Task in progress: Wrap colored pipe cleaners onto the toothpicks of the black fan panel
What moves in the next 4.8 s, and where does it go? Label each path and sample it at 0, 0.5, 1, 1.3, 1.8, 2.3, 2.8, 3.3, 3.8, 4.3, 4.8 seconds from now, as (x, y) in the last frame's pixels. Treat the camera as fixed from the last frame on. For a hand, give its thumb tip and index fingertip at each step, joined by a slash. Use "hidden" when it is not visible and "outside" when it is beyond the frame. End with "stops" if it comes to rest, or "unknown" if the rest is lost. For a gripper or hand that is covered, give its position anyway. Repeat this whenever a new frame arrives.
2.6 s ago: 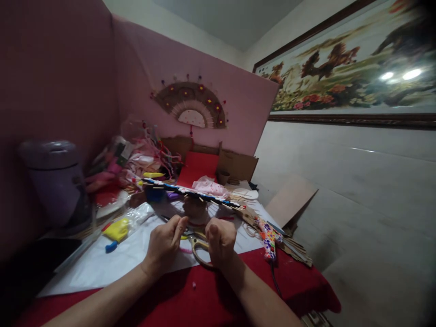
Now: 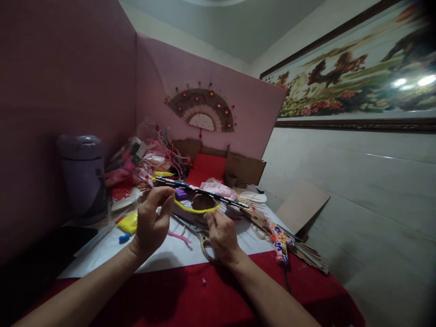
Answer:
yellow pipe cleaner: (196, 211) (201, 250) (205, 252) (206, 250) (206, 241) (207, 237) (209, 241) (215, 240) (218, 248) (218, 260) (207, 237)
left hand: (174, 200)/(177, 196) (195, 212)/(193, 210) (193, 213)/(196, 212) (200, 216)/(197, 222) (192, 223)/(196, 229) (195, 222)/(198, 224) (191, 225)/(193, 233) (201, 219)/(201, 223) (197, 221)/(200, 226) (190, 231)/(198, 235) (204, 224)/(200, 228)
right hand: (210, 215)/(205, 222) (201, 224)/(197, 227) (191, 225)/(193, 235) (194, 222)/(196, 234) (200, 223)/(202, 229) (201, 221)/(203, 227) (202, 223)/(203, 228) (202, 217)/(204, 222) (202, 223)/(206, 226) (200, 228)/(203, 235) (201, 221)/(205, 226)

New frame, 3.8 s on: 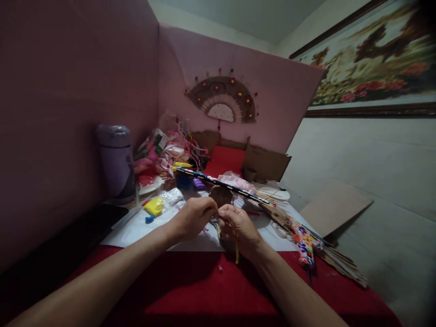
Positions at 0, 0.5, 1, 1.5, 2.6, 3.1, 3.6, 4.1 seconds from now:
yellow pipe cleaner: (235, 237) (234, 249) (224, 225) (219, 208) (219, 206) (219, 210) stops
left hand: (214, 209)/(217, 215) (207, 218)/(214, 222) (221, 213)/(217, 216) (223, 206)/(217, 208) (221, 206)/(220, 205) (221, 210)/(216, 211) (221, 205)/(218, 207) (222, 206)/(216, 209)

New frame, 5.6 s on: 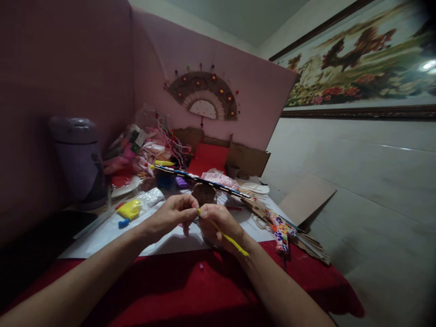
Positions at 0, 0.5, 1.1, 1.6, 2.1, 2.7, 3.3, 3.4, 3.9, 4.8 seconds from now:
yellow pipe cleaner: (223, 235) (196, 207) (196, 212) (201, 211) (219, 232) (199, 213) (198, 208) (199, 210) (202, 220) hidden
left hand: (203, 211)/(198, 214) (198, 201)/(192, 204) (197, 211)/(194, 215) (204, 210)/(198, 213) (201, 210)/(205, 215) (201, 207)/(197, 210) (201, 203)/(199, 210) (202, 206)/(201, 211) (204, 216)/(203, 221) (199, 214)/(202, 220)
right hand: (201, 214)/(206, 218) (197, 209)/(198, 213) (200, 212)/(198, 216) (201, 206)/(205, 212) (201, 210)/(204, 216) (195, 214)/(199, 219) (197, 210)/(200, 217) (197, 211)/(200, 218) (197, 218)/(204, 221) (202, 217)/(207, 217)

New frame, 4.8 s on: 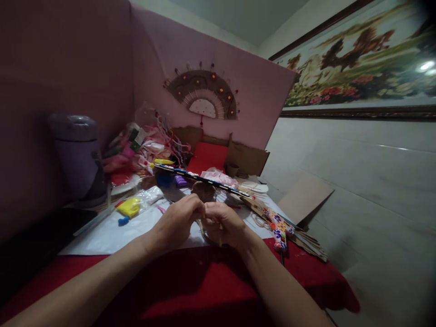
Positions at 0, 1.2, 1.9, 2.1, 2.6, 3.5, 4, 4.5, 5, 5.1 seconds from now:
left hand: (198, 212)/(202, 218) (203, 204)/(201, 208) (197, 214)/(197, 220) (202, 208)/(198, 212) (197, 207)/(199, 209) (201, 206)/(200, 209) (201, 209)/(201, 210) (204, 207)/(200, 210) (200, 199)/(195, 207) (200, 200)/(195, 208)
right hand: (202, 214)/(207, 215) (203, 204)/(207, 208) (199, 208)/(202, 212) (200, 206)/(205, 210) (197, 213)/(202, 215) (200, 210)/(202, 214) (205, 210)/(206, 213) (205, 207)/(207, 212) (199, 206)/(201, 212) (198, 208)/(199, 214)

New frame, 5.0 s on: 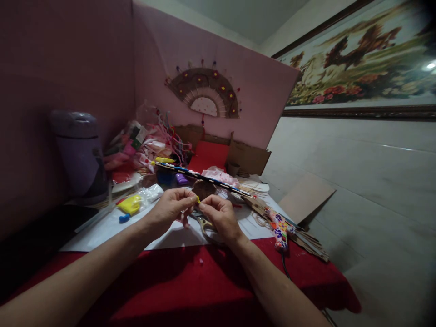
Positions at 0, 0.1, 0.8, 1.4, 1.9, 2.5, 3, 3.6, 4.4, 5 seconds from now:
yellow pipe cleaner: (198, 201) (198, 201) (200, 210) (203, 204) (199, 206) (202, 205) hidden hidden (199, 202) (200, 202)
left hand: (201, 197)/(195, 205) (201, 198)/(195, 206) (205, 211)/(198, 214) (204, 205)/(203, 206) (202, 207)/(199, 210) (203, 207)/(203, 208) (195, 210)/(200, 213) (196, 210)/(199, 214) (204, 202)/(201, 206) (204, 202)/(200, 206)

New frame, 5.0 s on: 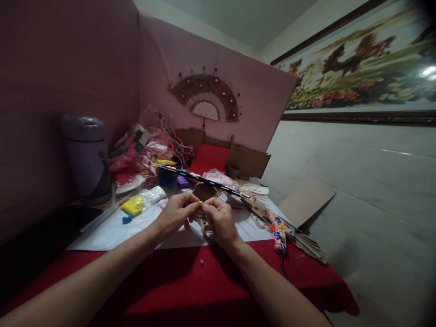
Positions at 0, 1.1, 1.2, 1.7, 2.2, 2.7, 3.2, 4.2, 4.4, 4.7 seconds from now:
left hand: (205, 204)/(201, 207) (200, 203)/(198, 208) (198, 203)/(196, 208) (199, 201)/(198, 205) (191, 212)/(195, 216) (198, 206)/(197, 211) (201, 206)/(199, 208) stops
right hand: (203, 204)/(206, 209) (200, 206)/(199, 211) (203, 205)/(199, 206) (202, 206)/(198, 208) (204, 212)/(198, 214) (198, 210)/(199, 214) (197, 210)/(199, 214) (200, 205)/(204, 212) stops

